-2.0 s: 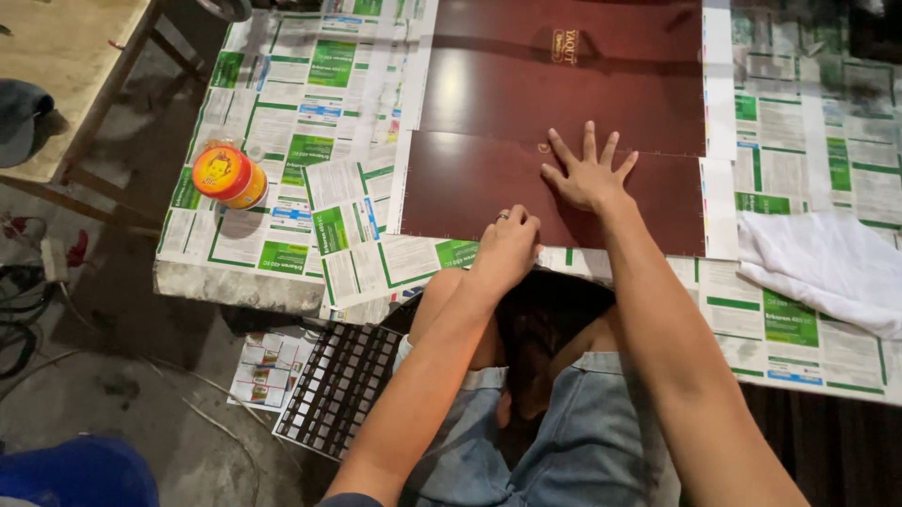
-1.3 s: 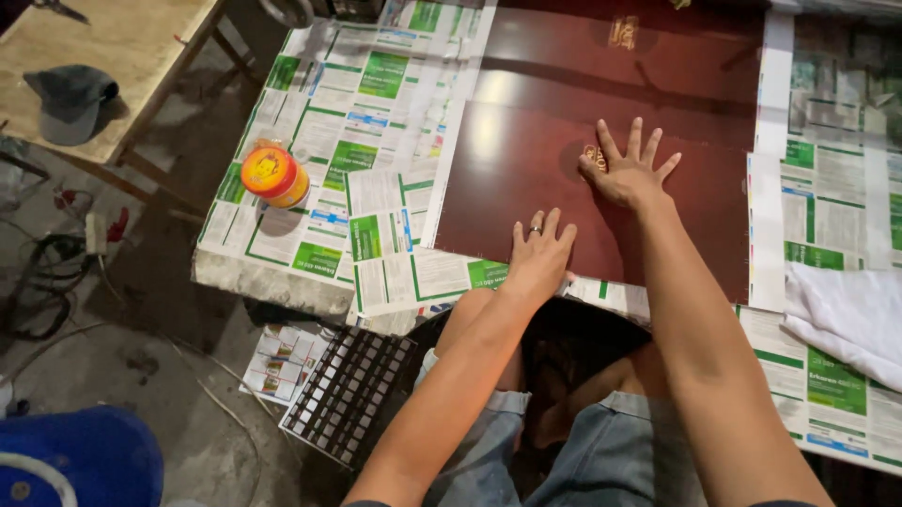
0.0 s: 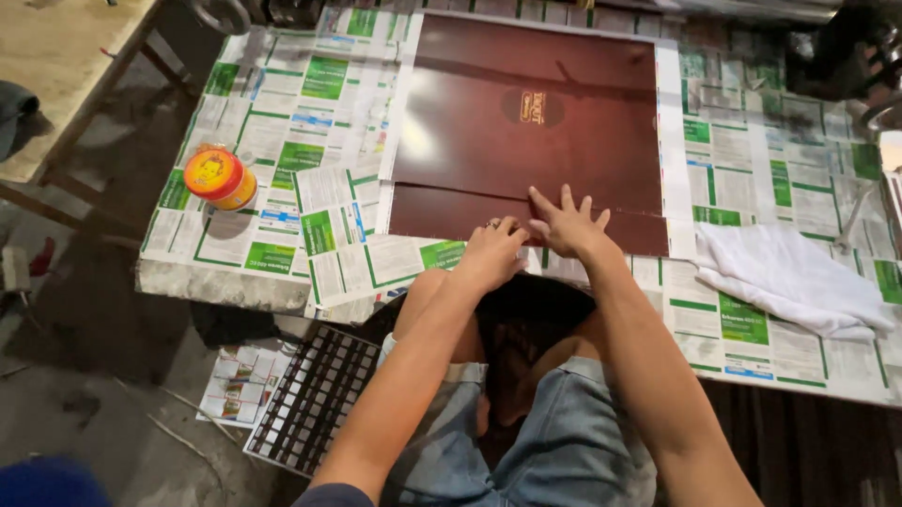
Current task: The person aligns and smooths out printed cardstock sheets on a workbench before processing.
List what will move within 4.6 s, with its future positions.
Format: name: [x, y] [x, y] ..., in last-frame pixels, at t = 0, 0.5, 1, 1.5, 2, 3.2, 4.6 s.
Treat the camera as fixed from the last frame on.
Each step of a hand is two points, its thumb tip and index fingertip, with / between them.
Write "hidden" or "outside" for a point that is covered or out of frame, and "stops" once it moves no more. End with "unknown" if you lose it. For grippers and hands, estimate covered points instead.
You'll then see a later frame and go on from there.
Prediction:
maroon printed cardstock sheet: [533, 110] [536, 80] [533, 65] [554, 26] [554, 26] hidden hidden
maroon printed cardstock sheet: [524, 221] [524, 221] [524, 221] [528, 162] [595, 136] [539, 92] [556, 38]
left hand: [521, 263]/[523, 236] [522, 261]/[521, 239] [515, 257]/[518, 225] [509, 240]/[510, 218] [529, 239]/[543, 217] [521, 266]/[518, 240] [522, 267]/[521, 238]
right hand: [532, 224]/[531, 186] [525, 186]/[539, 154] [528, 169]/[542, 136] [522, 213]/[534, 178] [556, 189]/[546, 172] [532, 189]/[545, 154] [533, 125]/[557, 95]

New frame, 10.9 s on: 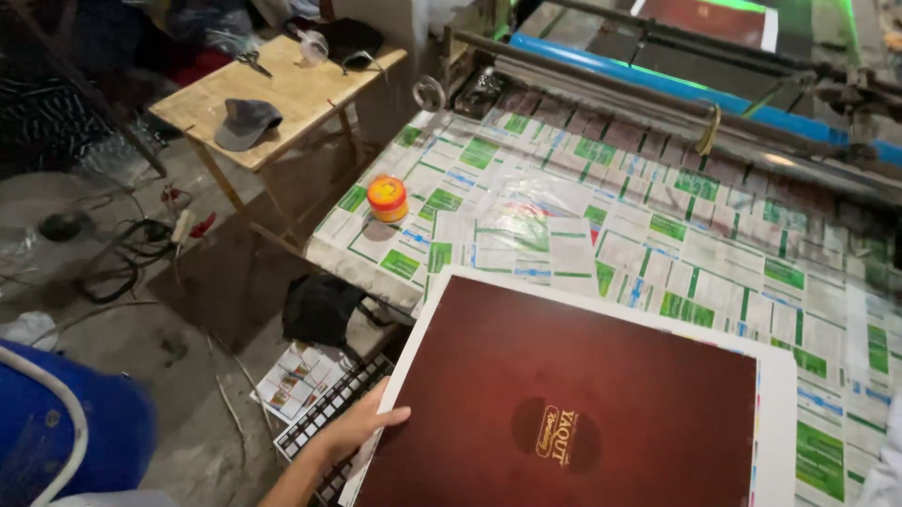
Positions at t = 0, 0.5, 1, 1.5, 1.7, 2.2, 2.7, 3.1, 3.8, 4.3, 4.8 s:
stack of maroon printed cardstock sheets: [564, 411] [565, 420] [597, 393] [621, 236] [625, 227] [616, 234] [621, 237] [624, 237] [620, 247] [623, 243] [624, 239]
left hand: [409, 410]/[414, 379] [416, 379]/[423, 362] [441, 326]/[446, 308] [512, 203]/[511, 197] [517, 205]/[518, 196] [560, 193]/[534, 179] [576, 300]/[578, 302] [575, 303]/[578, 301] [572, 318]/[575, 312] [576, 309]/[575, 306] [578, 292]/[579, 300]

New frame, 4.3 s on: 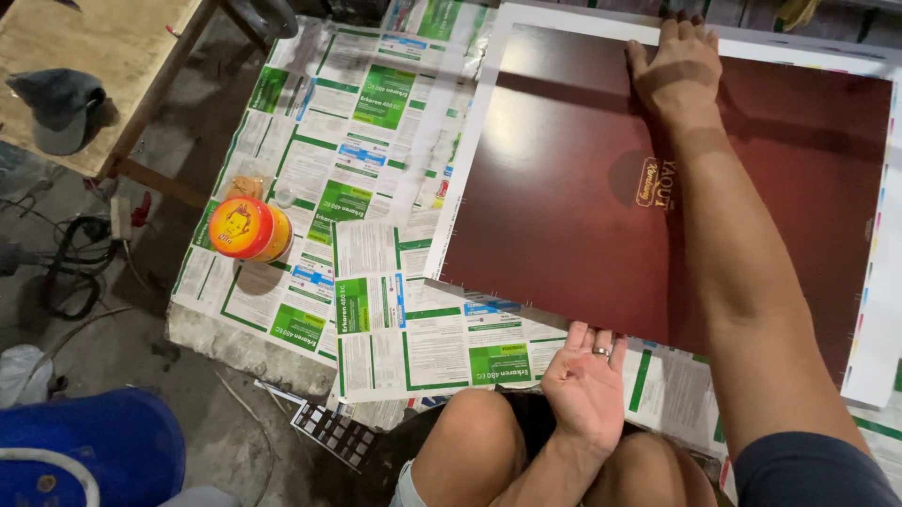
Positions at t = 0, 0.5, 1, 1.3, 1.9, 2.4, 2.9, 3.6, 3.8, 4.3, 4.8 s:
stack of maroon printed cardstock sheets: [660, 186] [661, 186] [663, 182] [661, 184] [660, 186] [655, 182] [659, 185] [651, 192] [652, 198] [651, 205] [655, 197]
left hand: [582, 352]/[581, 336] [580, 347]/[585, 347] [580, 342]/[589, 339] [568, 333]/[583, 341] [571, 327]/[580, 351] [580, 329]/[585, 352] [585, 326]/[592, 325] [590, 338]/[590, 352] [584, 333]/[588, 350] [584, 332]/[589, 346] [608, 320]/[606, 320]
right hand: [629, 42]/[669, 22] [624, 48]/[671, 9] [626, 46]/[679, 5] [628, 48]/[682, 3] [619, 58]/[678, 13] [613, 59]/[682, 11] [617, 57]/[686, 8] [610, 66]/[681, 23] [613, 69]/[684, 26] [613, 74]/[684, 26] [635, 73]/[706, 16]

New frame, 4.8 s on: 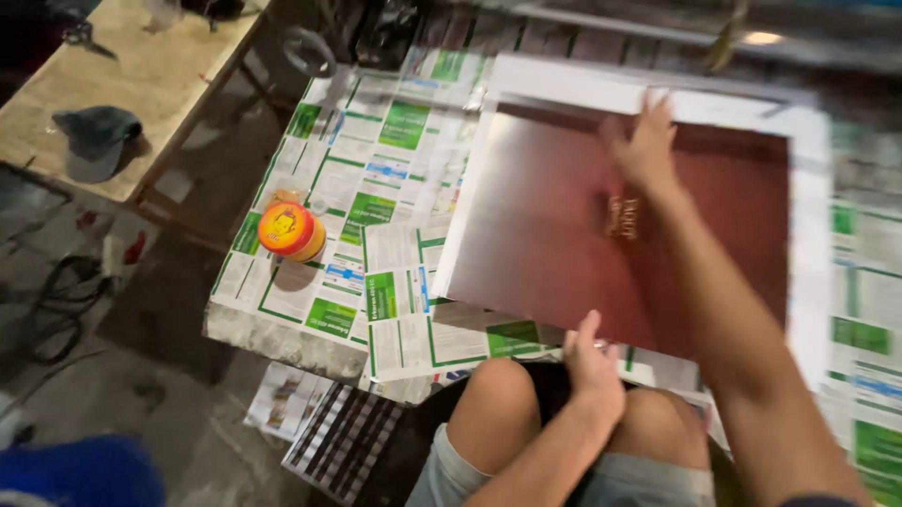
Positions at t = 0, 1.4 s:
stack of maroon printed cardstock sheets: [624, 218] [623, 265]
left hand: [591, 318]/[589, 321] [610, 371]/[607, 311]
right hand: [604, 122]/[653, 85] [608, 240]/[634, 194]

